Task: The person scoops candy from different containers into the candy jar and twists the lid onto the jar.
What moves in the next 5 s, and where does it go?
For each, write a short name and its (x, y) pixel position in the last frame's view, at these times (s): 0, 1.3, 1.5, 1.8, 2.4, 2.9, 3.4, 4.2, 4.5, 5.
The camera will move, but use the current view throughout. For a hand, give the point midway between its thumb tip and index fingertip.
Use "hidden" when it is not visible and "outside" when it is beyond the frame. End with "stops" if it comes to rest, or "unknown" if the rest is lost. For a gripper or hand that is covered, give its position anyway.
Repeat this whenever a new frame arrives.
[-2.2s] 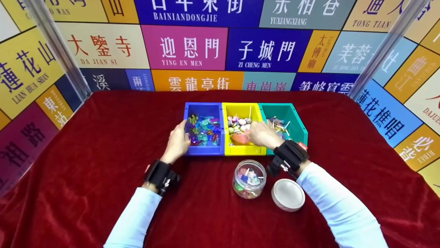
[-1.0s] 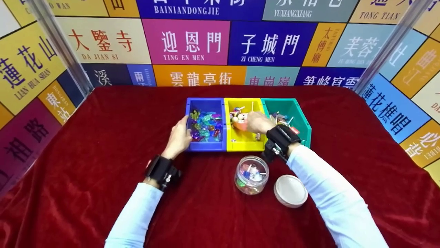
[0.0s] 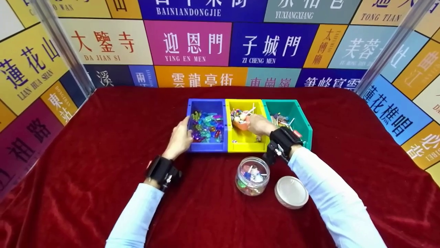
pink plastic scoop: (242, 124) (244, 121) (244, 121) (246, 121) (251, 119) (260, 122) (268, 140) (275, 165) stops
scoopful of wrapped lollipops: hidden hidden (241, 122) (242, 121) (247, 120) (254, 122) (262, 140) (268, 168) stops
left hand: (194, 120) (194, 120) (194, 120) (195, 121) (198, 120) (209, 119) (231, 131) (253, 168) stops

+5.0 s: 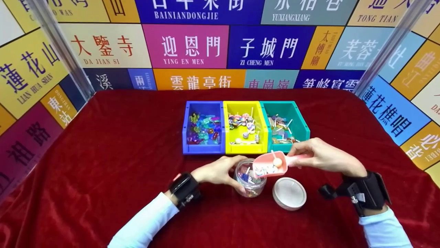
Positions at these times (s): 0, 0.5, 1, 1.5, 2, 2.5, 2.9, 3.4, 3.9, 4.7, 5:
pink plastic scoop: (272, 164) (274, 163) (273, 163) (273, 163) (271, 159) (251, 148) (229, 138) (212, 135) (212, 136) (204, 138) (199, 137)
scoopful of wrapped lollipops: (267, 167) (270, 167) (250, 171) hidden hidden hidden hidden hidden hidden hidden hidden
left hand: (252, 172) (252, 173) (252, 172) (252, 172) (246, 166) (216, 132) (199, 124) (190, 126) stops
right hand: (294, 160) (292, 160) (292, 160) (292, 160) (290, 154) (270, 146) (246, 135) (226, 132) (219, 125) (216, 129) (207, 131)

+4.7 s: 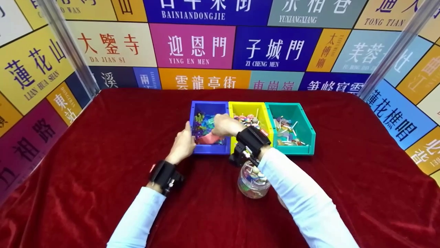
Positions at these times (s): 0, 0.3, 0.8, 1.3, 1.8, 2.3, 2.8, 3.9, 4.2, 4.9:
pink plastic scoop: (209, 138) (204, 137) (204, 131) (203, 131) (204, 130) (204, 129) (206, 126) (215, 120) (219, 117) (230, 116)
scoopful of colorful translucent candies: hidden hidden hidden hidden hidden (203, 123) (205, 122) (211, 118) (215, 114) (223, 112)
left hand: (195, 126) (195, 125) (195, 126) (195, 125) (196, 126) (195, 126) (195, 126) (195, 126) (195, 125) (200, 117)
right hand: (222, 130) (212, 131) (217, 131) (215, 133) (213, 133) (218, 134) (212, 125) (227, 127) (232, 125) (245, 124)

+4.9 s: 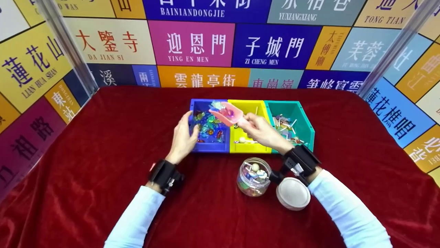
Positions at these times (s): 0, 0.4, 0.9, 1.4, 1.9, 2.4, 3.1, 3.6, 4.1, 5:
pink plastic scoop: (229, 114) (240, 120) (258, 130) (270, 147) (275, 160) (275, 163) (276, 163) (277, 164) (281, 161) (272, 163)
scoopful of colorful translucent candies: (223, 110) (233, 116) (250, 126) (262, 145) (268, 160) (268, 164) (269, 165) (259, 171) (254, 174) hidden
left hand: (199, 115) (212, 117) (231, 130) (249, 151) (255, 161) (258, 168) stops
right hand: (244, 122) (256, 127) (276, 135) (290, 150) (297, 161) (298, 163) (297, 160) (296, 160) (299, 158) (292, 158)

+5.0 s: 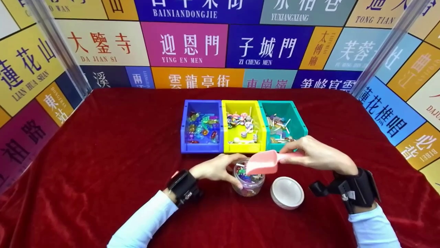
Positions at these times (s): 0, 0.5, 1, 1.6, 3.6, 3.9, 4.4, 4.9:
pink plastic scoop: (265, 163) (267, 167) (264, 138) (257, 131) (239, 123) stops
left hand: (250, 169) (250, 169) (241, 151) (200, 120) (188, 126) stops
right hand: (284, 158) (286, 161) (286, 138) (270, 129) (253, 123) stops

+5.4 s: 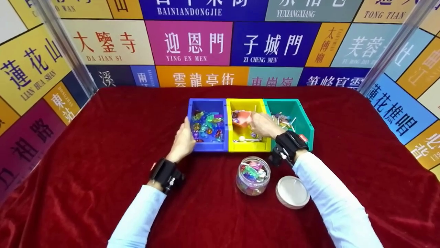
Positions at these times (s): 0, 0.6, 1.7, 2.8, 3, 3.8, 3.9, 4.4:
pink plastic scoop: (243, 118) (244, 116) (244, 123) (242, 120) (242, 119) (246, 113) (247, 112) (251, 112)
left hand: (193, 125) (193, 125) (193, 125) (193, 124) (193, 123) (194, 123) (195, 122) (210, 117)
right hand: (255, 119) (255, 118) (256, 126) (254, 125) (254, 122) (258, 117) (258, 117) (266, 116)

